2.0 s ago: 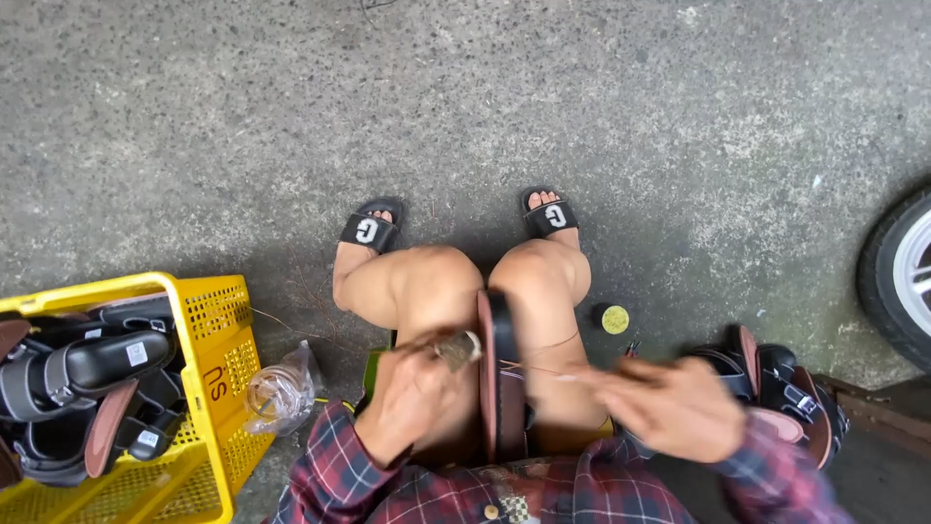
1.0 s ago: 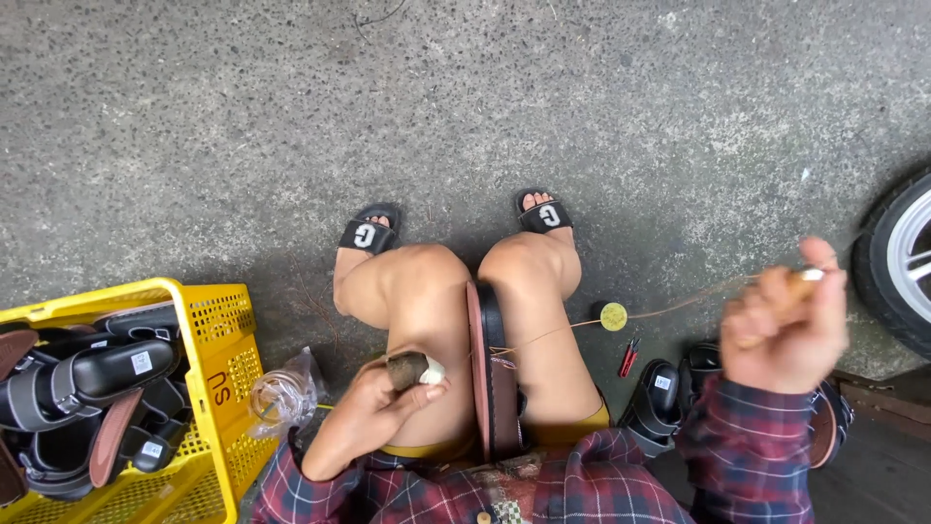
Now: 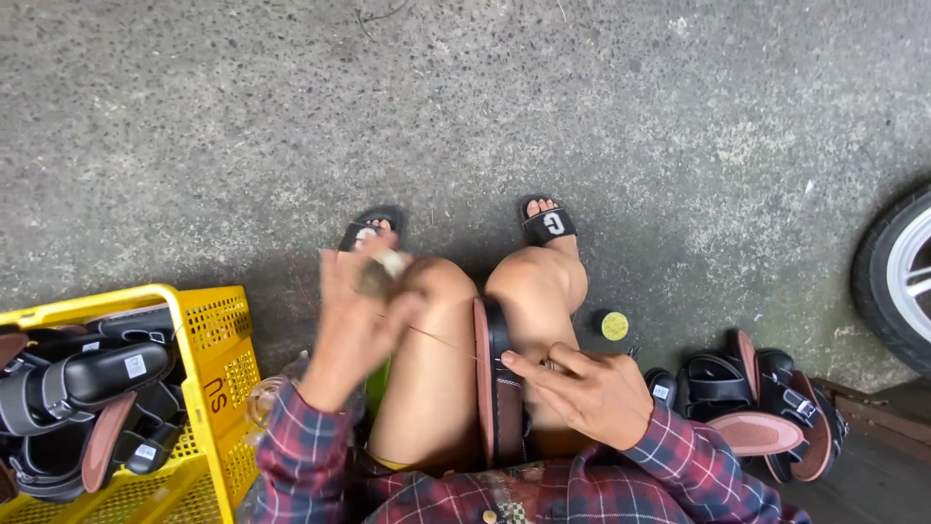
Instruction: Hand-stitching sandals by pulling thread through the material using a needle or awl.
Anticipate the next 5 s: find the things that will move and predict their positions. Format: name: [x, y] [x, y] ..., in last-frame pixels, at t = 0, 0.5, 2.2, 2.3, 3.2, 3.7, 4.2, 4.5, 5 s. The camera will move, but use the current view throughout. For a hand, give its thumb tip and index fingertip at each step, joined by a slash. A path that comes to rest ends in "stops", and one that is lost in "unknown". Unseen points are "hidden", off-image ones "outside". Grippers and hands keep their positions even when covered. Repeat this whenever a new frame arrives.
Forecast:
wooden-handled stitching awl: [550, 364] [542, 363] [540, 407] [546, 405] [550, 392] [553, 384] [548, 367] [546, 357] [525, 351]
thin brown thread: [444, 342] [459, 353] [524, 365] [525, 368] [526, 365] [514, 379] [541, 314] [551, 310] [371, 321]
left hand: [421, 300]/[411, 279] [496, 395]/[477, 296] [404, 327]/[381, 299] [424, 324]/[412, 320] [481, 400]/[456, 378] [449, 360]/[464, 371] [422, 207]/[406, 228] [450, 335]/[445, 270] [500, 386]/[465, 304]
right hand: [542, 379]/[509, 359] [531, 379]/[501, 359] [560, 419]/[540, 401] [561, 416]/[544, 401] [586, 397]/[567, 383] [532, 392]/[532, 370] [535, 366]/[514, 334] [538, 376]/[507, 354] [513, 364]/[498, 347]

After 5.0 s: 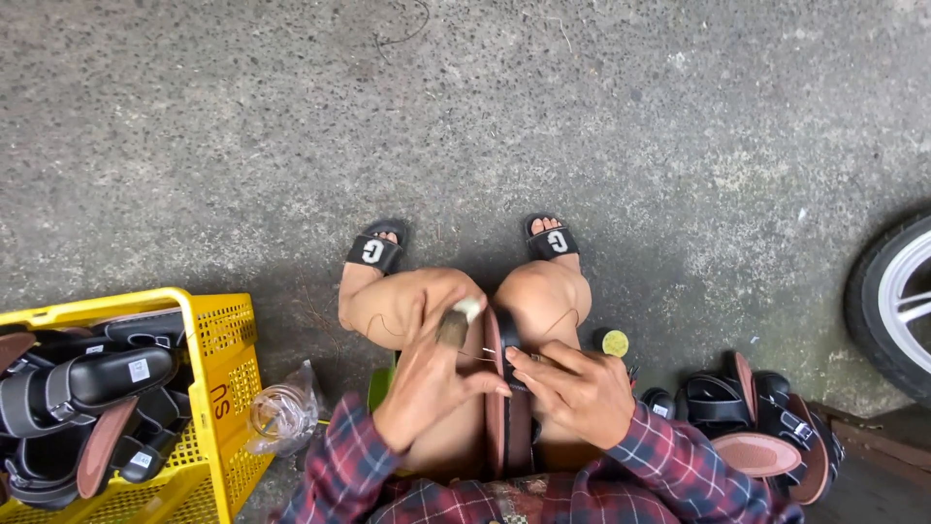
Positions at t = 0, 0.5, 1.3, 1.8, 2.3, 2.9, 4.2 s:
wooden-handled stitching awl: [535, 358] [541, 365] [571, 396] [549, 382] [755, 315] [554, 334] [539, 353]
thin brown thread: [387, 326] [483, 359] [525, 368] [531, 360] [537, 364] [323, 264] [482, 352]
left hand: [510, 392]/[478, 312] [472, 368]/[488, 352] [493, 353]/[477, 335] [475, 390]/[447, 369] [451, 372]/[464, 380] [417, 161]/[424, 194] [461, 386]/[480, 379]
right hand: [524, 370]/[510, 353] [552, 371]/[513, 362] [576, 408]/[559, 390] [559, 397]/[551, 384] [750, 324]/[727, 288] [532, 345]/[524, 320] [546, 360]/[510, 350]

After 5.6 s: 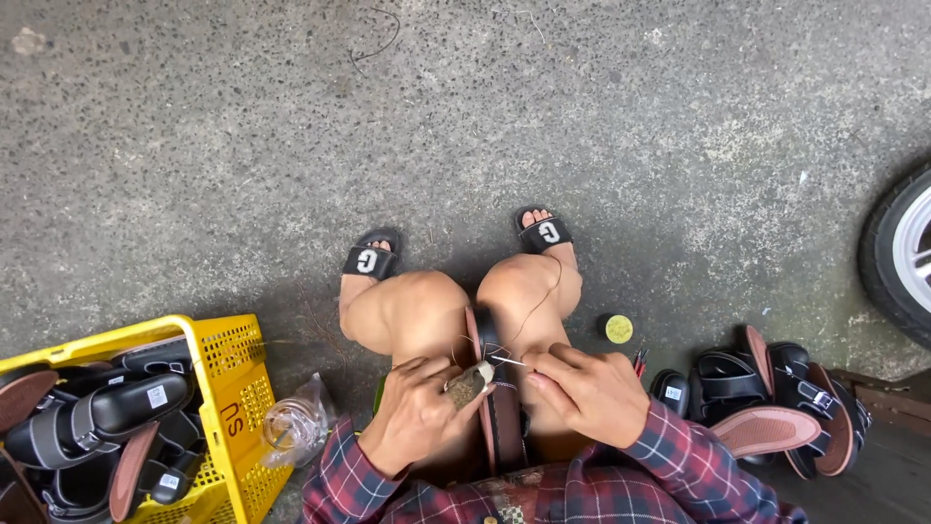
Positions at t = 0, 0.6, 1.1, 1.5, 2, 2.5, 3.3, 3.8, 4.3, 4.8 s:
wooden-handled stitching awl: [529, 367] [559, 345] [516, 323] [524, 328] [504, 325] [514, 332] [540, 372] [531, 357] [694, 278] [526, 341]
thin brown thread: [527, 317] [501, 386] [301, 297] [448, 337] [382, 301] [349, 337] [508, 336] [499, 344] [507, 339] [442, 259]
left hand: [491, 383]/[463, 397] [439, 369]/[449, 357] [403, 158]/[410, 186] [440, 340]/[429, 281] [492, 370]/[472, 300] [432, 368]/[450, 358] [440, 303]/[430, 292] [478, 364]/[465, 368] [436, 371]/[434, 370] [413, 160]/[424, 182]
right hand: [534, 379]/[531, 364] [537, 353]/[532, 315] [497, 337]/[486, 316] [523, 344]/[483, 330] [499, 342]/[481, 333] [505, 350]/[488, 335] [551, 377]/[529, 365] [538, 367]/[530, 352] [689, 271]/[669, 246] [502, 354]/[503, 349]

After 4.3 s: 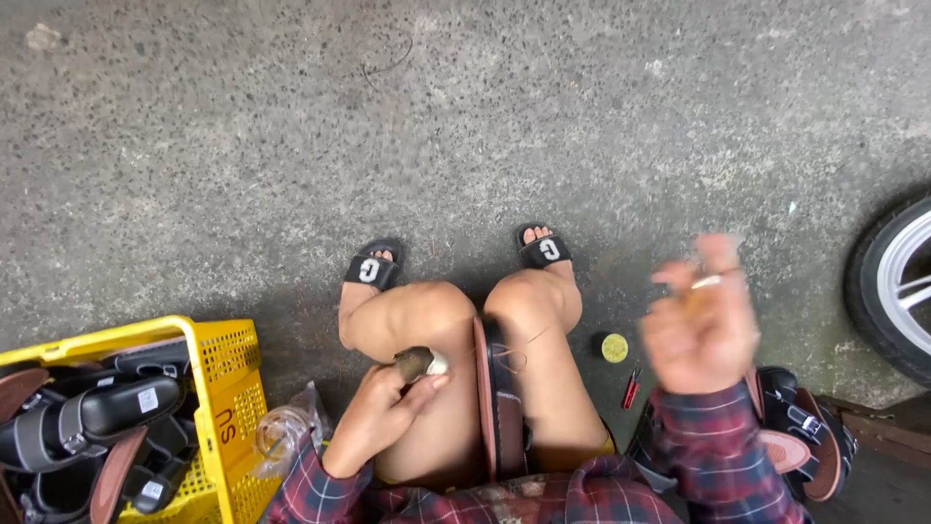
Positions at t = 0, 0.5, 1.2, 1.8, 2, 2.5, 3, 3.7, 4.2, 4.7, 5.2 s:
black sandal with pinkish-brown sole: [499, 399] [499, 399] [499, 387] [498, 390] [497, 392] [505, 389] [500, 394] [500, 394] [500, 394] [494, 404] [454, 440]
wooden-handled stitching awl: [701, 294] [535, 351] [520, 322] [512, 328] [510, 329] [536, 327] [581, 336] [559, 345] [544, 351] [501, 307] [444, 348]
thin brown thread: [518, 346] [452, 268] [377, 309] [463, 342] [463, 335] [493, 343] [530, 326] [500, 335] [501, 340] [458, 384] [413, 430]
left hand: [445, 377]/[441, 376] [427, 171]/[437, 192] [486, 375]/[473, 309] [459, 367]/[447, 367] [453, 374]/[458, 378] [475, 347]/[470, 338] [499, 321]/[463, 330] [477, 372]/[449, 366] [440, 279]/[451, 306] [324, 244]/[324, 263] [387, 405]/[368, 377]
right hand: [696, 287]/[678, 263] [511, 362]/[512, 357] [524, 331]/[491, 330] [513, 343]/[494, 328] [514, 343]/[494, 329] [544, 339]/[514, 329] [572, 347]/[549, 344] [596, 365]/[584, 359] [519, 363]/[522, 361] [472, 322]/[474, 309] [411, 365]/[419, 351]

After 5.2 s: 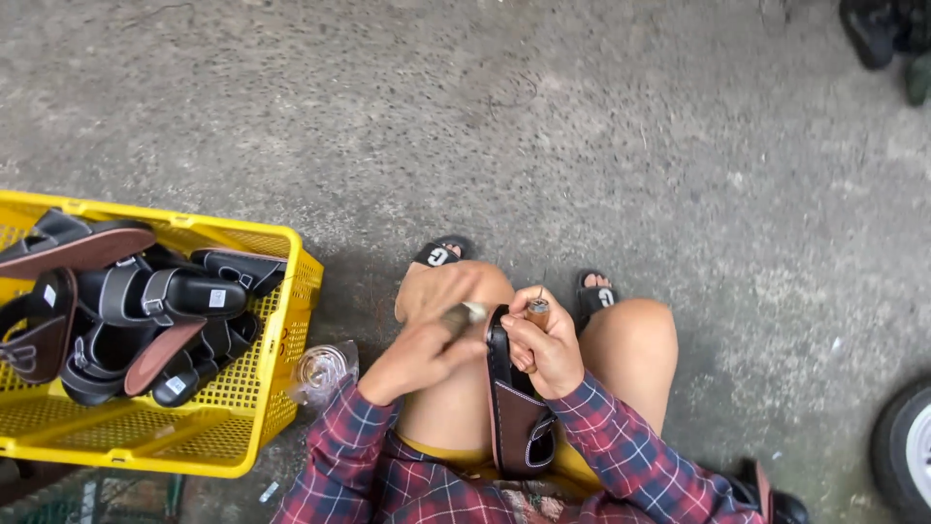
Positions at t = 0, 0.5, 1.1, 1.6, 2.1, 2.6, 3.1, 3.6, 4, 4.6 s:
black sandal with pinkish-brown sole: [519, 396] [555, 360] [536, 369] [550, 377] [554, 379] [553, 370] [553, 380] [560, 374] stops
wooden-handled stitching awl: [537, 313] [554, 387] [599, 387] [593, 414] [600, 409] [588, 392] [591, 408] [594, 404] [588, 444] [581, 423]
thin brown thread: [496, 367] [445, 392] [445, 392] [445, 392] [445, 392] [450, 394] [455, 397] [541, 392] [582, 400] [568, 404]
left hand: [479, 339]/[463, 316] [524, 398]/[519, 377] [530, 413]/[504, 398] [542, 418]/[535, 387] [546, 419]/[555, 349] [567, 414]/[554, 346] [527, 426]/[538, 412] [534, 399]/[527, 385] [498, 347]/[495, 341] [550, 412]/[532, 415]
right hand: [504, 318]/[514, 309] [521, 389]/[531, 391] [578, 393]/[574, 384] [580, 425]/[557, 397] [586, 423]/[562, 395] [573, 403]/[564, 385] [576, 412]/[562, 396] [593, 413]/[569, 394] [598, 458]/[576, 438] [587, 438]/[582, 418]

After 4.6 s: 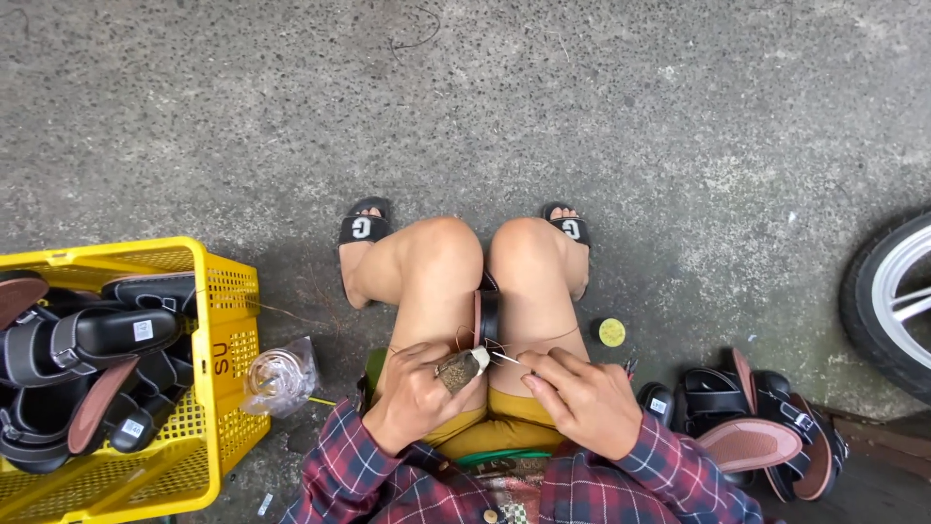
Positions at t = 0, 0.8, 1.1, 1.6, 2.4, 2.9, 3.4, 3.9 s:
wooden-handled stitching awl: [524, 365] [535, 355] [542, 373] [544, 349] [523, 339] [527, 349] [534, 344] [571, 365]
thin brown thread: [502, 349] [492, 354] [360, 312] [442, 315] [458, 330] [470, 341] [476, 339] [533, 351]
left hand: [482, 364]/[466, 371] [437, 357]/[452, 346] [463, 228]/[461, 251] [399, 251]/[389, 238] [498, 366]/[474, 335] [454, 353]/[470, 342] [466, 351]/[462, 342] [435, 322]/[434, 322]
right hand: [532, 378]/[525, 359] [514, 364]/[520, 336] [511, 378]/[518, 380] [542, 366]/[512, 338] [511, 352]/[501, 337] [522, 353]/[502, 346] [528, 354]/[505, 340] [583, 385]/[551, 368]

